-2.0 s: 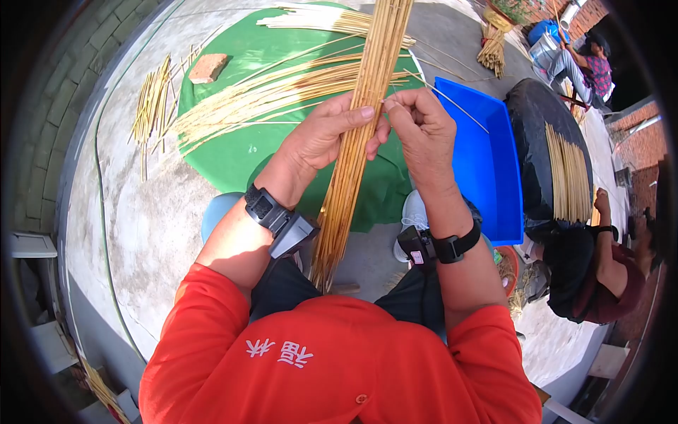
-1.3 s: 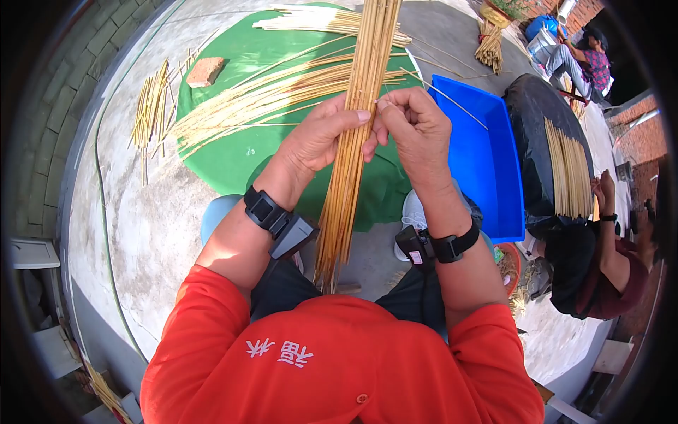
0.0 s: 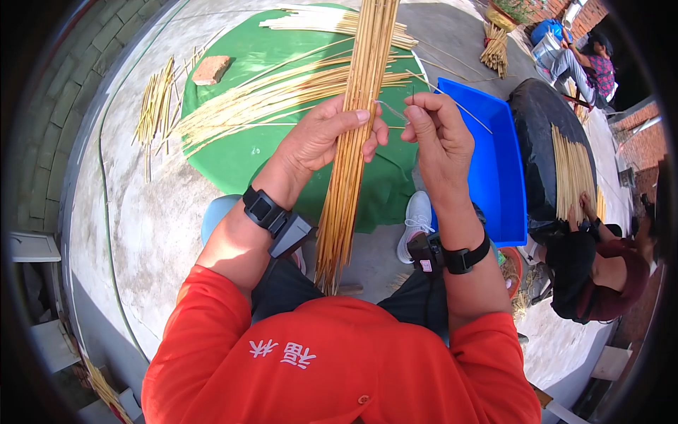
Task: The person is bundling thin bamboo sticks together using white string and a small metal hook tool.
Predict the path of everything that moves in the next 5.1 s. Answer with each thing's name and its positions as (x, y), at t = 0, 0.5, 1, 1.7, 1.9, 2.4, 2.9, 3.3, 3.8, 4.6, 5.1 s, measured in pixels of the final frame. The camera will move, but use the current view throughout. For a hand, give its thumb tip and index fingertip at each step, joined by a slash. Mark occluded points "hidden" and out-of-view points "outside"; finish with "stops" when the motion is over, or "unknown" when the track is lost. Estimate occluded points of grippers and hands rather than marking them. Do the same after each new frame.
small metal hook needle: (412, 95) (392, 123) (387, 115) (387, 116) stops
white string: (395, 112) (386, 106) (385, 113) (391, 162) (388, 123) (385, 122) (384, 122) (400, 163) (400, 158) (399, 170) (400, 165)
right hand: (408, 108)/(408, 103) (404, 119)/(400, 117) (402, 126)/(398, 129) (402, 126)/(398, 128) (402, 126)/(395, 129) (397, 124)/(388, 121) (397, 123)/(390, 118) (398, 124)/(388, 118) (402, 127)/(392, 124) (403, 129)/(397, 125) (405, 128)/(400, 125)

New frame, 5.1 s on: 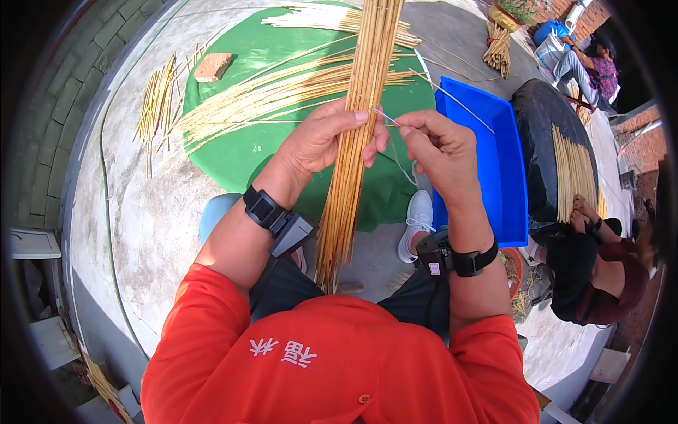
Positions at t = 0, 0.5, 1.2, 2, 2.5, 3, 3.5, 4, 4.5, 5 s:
bundle of thin bamboo sticks: (357, 125) (357, 127) (359, 127) (355, 126) (356, 126) (365, 130) (393, 134) (379, 129) (366, 122) (371, 126)
small metal hook needle: (389, 119) (390, 120) (392, 121) (392, 117) (412, 111) (410, 99) (410, 100) (402, 98) (387, 124) (385, 126)
white string: (400, 164) (404, 160) (408, 153) (403, 143) (398, 134) (407, 150) (414, 133) (402, 148) (405, 158) (390, 123)
left hand: (363, 107)/(385, 111) (366, 108)/(382, 111) (367, 110)/(383, 114) (361, 110)/(383, 113) (355, 106)/(379, 113) (367, 110)/(390, 117) (395, 118)/(414, 130) (387, 115)/(399, 127) (373, 100)/(389, 107) (378, 107)/(388, 111)

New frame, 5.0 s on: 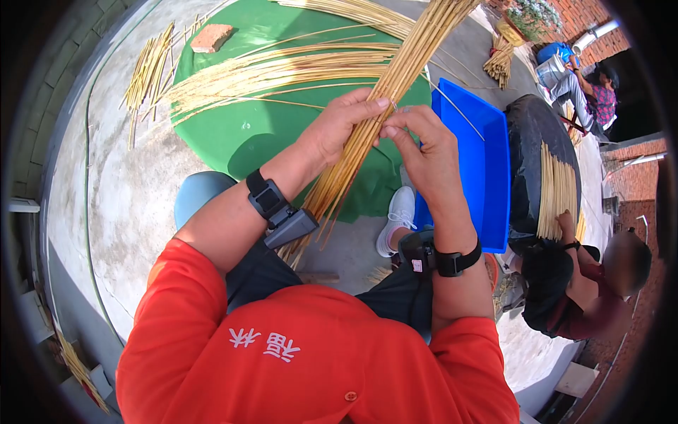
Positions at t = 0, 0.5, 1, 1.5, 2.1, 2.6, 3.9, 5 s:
small metal hook needle: (390, 117) (400, 107) (414, 103) (414, 103) (412, 103) (414, 104) (417, 105) (402, 120)
white string: (395, 114) (417, 159) (419, 136) (421, 139) (410, 159) (418, 153) (413, 129) (406, 158)
left hand: (385, 96)/(393, 103) (385, 103)/(392, 113) (389, 110)/(398, 120) (392, 112)/(403, 124) (388, 111)/(396, 121) (399, 129)/(405, 119) (397, 127)/(399, 123) (393, 124)/(396, 119)
right hand: (393, 127)/(392, 121) (406, 118)/(404, 115) (415, 112)/(412, 108) (417, 115)/(415, 111) (414, 116)/(411, 111) (416, 115)/(413, 110) (427, 114)/(430, 110) (416, 133)/(414, 129)

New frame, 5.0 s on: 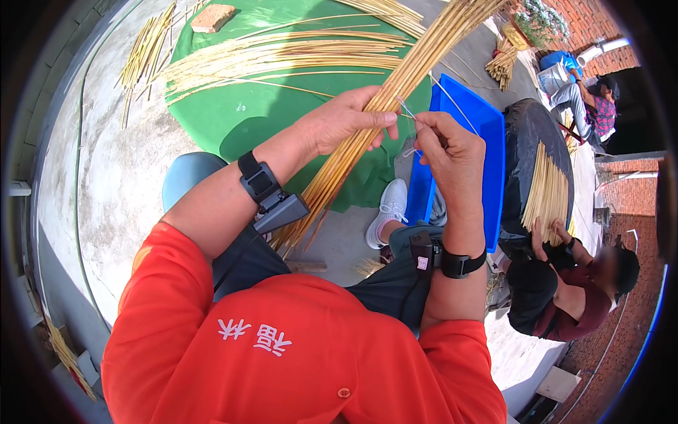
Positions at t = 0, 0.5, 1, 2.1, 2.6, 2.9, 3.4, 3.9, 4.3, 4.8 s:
white string: (409, 149) (406, 159) (410, 166) (418, 163) (408, 166) (405, 164) (405, 160) (404, 162) (405, 159) (414, 161)

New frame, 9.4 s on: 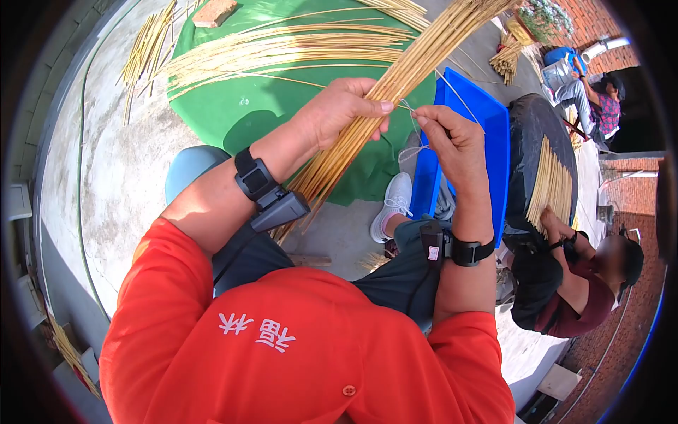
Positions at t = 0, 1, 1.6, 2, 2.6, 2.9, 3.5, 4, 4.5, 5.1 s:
white string: (411, 149) (399, 155) (405, 154) (400, 151) (399, 142) (396, 149) (397, 151) (397, 161) (396, 156) (395, 155)

